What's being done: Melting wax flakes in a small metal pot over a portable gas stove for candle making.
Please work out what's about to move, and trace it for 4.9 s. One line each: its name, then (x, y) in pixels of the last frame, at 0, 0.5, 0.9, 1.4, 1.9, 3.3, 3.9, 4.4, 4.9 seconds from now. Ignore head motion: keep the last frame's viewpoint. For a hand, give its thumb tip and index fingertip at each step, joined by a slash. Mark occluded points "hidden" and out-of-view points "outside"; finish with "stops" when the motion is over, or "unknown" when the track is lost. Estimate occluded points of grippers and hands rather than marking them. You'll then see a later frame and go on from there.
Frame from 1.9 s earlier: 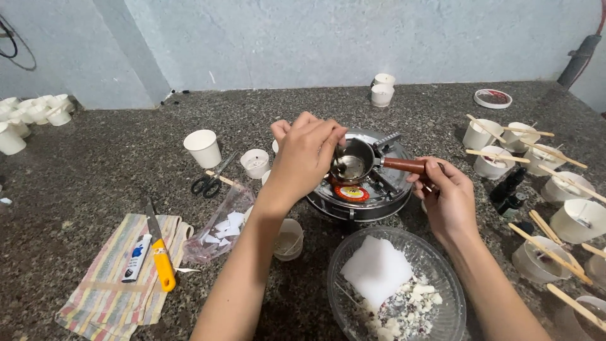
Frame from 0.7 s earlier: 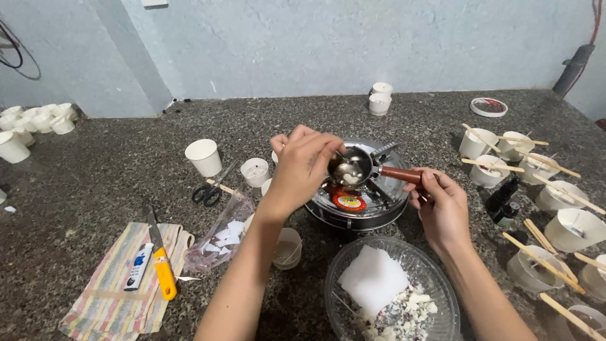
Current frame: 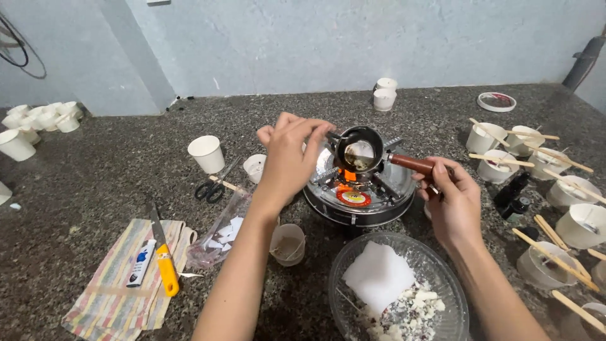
small metal pot with wooden handle: (360, 150) (365, 150) (357, 156) (356, 160) (359, 152) (358, 159) (356, 163) stops
metal spoon: (336, 138) (334, 141) (329, 144) (327, 160) (326, 141) (345, 154) (348, 159) (347, 164) (342, 160)
left hand: (326, 125)/(333, 130) (320, 133)/(319, 142) (314, 126)/(311, 138) (303, 148)/(309, 166) (301, 123)/(311, 144) (348, 140)/(351, 150) (349, 142)/(351, 158) (349, 143)/(350, 160) (343, 139)/(346, 156)

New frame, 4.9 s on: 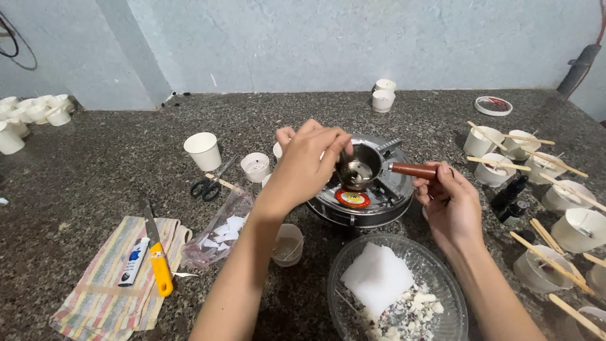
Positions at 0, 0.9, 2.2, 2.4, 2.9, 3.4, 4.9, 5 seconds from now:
metal spoon: (345, 160) (343, 152) (351, 154) (344, 156) (340, 153) (338, 155) stops
left hand: (347, 139)/(349, 156) (344, 136)/(345, 148) (353, 141)/(357, 151) (348, 139)/(350, 152) (341, 136)/(344, 149) (343, 136)/(349, 151) (301, 137)/(320, 142) (298, 133)/(317, 138)

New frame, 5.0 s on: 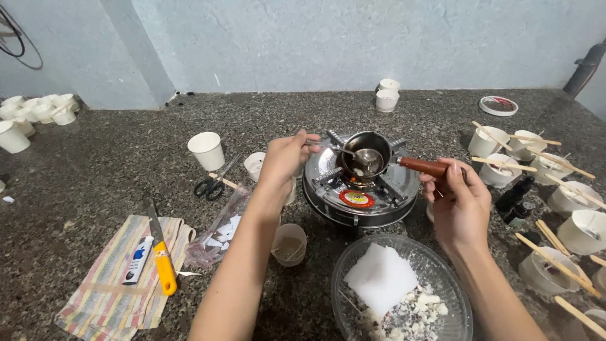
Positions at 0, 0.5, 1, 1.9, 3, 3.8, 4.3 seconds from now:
metal spoon: (339, 150) (330, 130) (343, 147) (336, 148) (344, 149) (340, 147) (339, 142)
left hand: (301, 133)/(320, 138) (294, 110)/(315, 118) (336, 129)/(343, 143) (300, 130)/(319, 135) (336, 131)/(344, 144) (306, 133)/(324, 136) (314, 117)/(334, 133)

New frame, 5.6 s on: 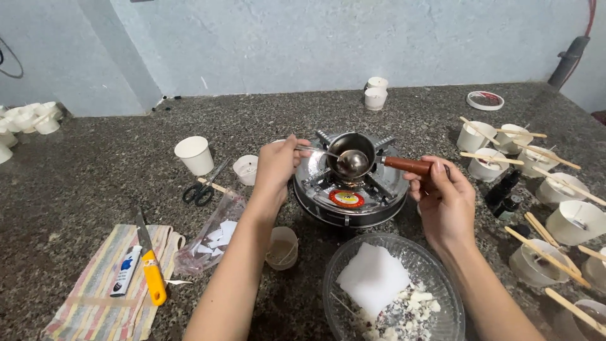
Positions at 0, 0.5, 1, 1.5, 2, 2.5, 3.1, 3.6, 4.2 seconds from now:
metal spoon: (325, 152) (320, 131) (330, 152) (325, 154) (327, 140) (326, 141) (332, 147) (328, 155) (323, 128)
left hand: (292, 136)/(309, 142) (278, 115)/(302, 124) (317, 128)/(326, 144) (300, 135)/(316, 147) (288, 127)/(310, 132) (297, 120)/(317, 132) (316, 130)/(329, 143) (294, 142)/(312, 147) (279, 117)/(304, 123)

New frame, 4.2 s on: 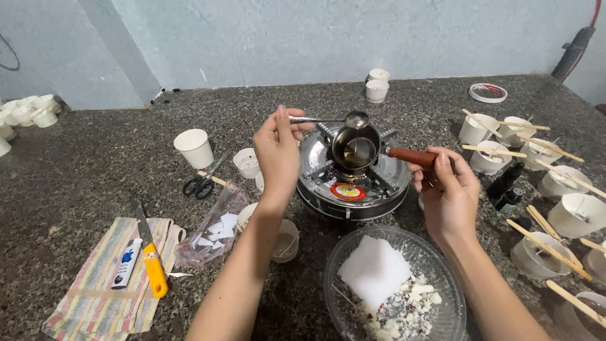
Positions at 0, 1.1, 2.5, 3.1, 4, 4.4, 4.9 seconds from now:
metal spoon: (325, 120) (341, 146) (335, 145) (325, 132) (357, 296) (356, 326) (359, 306)
left hand: (280, 109)/(306, 115) (336, 130)/(344, 141) (331, 131)/(336, 137) (306, 120)/(321, 132) (321, 270)/(341, 284) (339, 306)/(343, 313) (334, 280)/(347, 298)
right hand: (444, 152)/(429, 148) (436, 156)/(422, 152) (413, 168)/(409, 164) (414, 163)/(411, 159) (437, 155)/(427, 148) (432, 157)/(421, 151) (426, 158)/(417, 154)

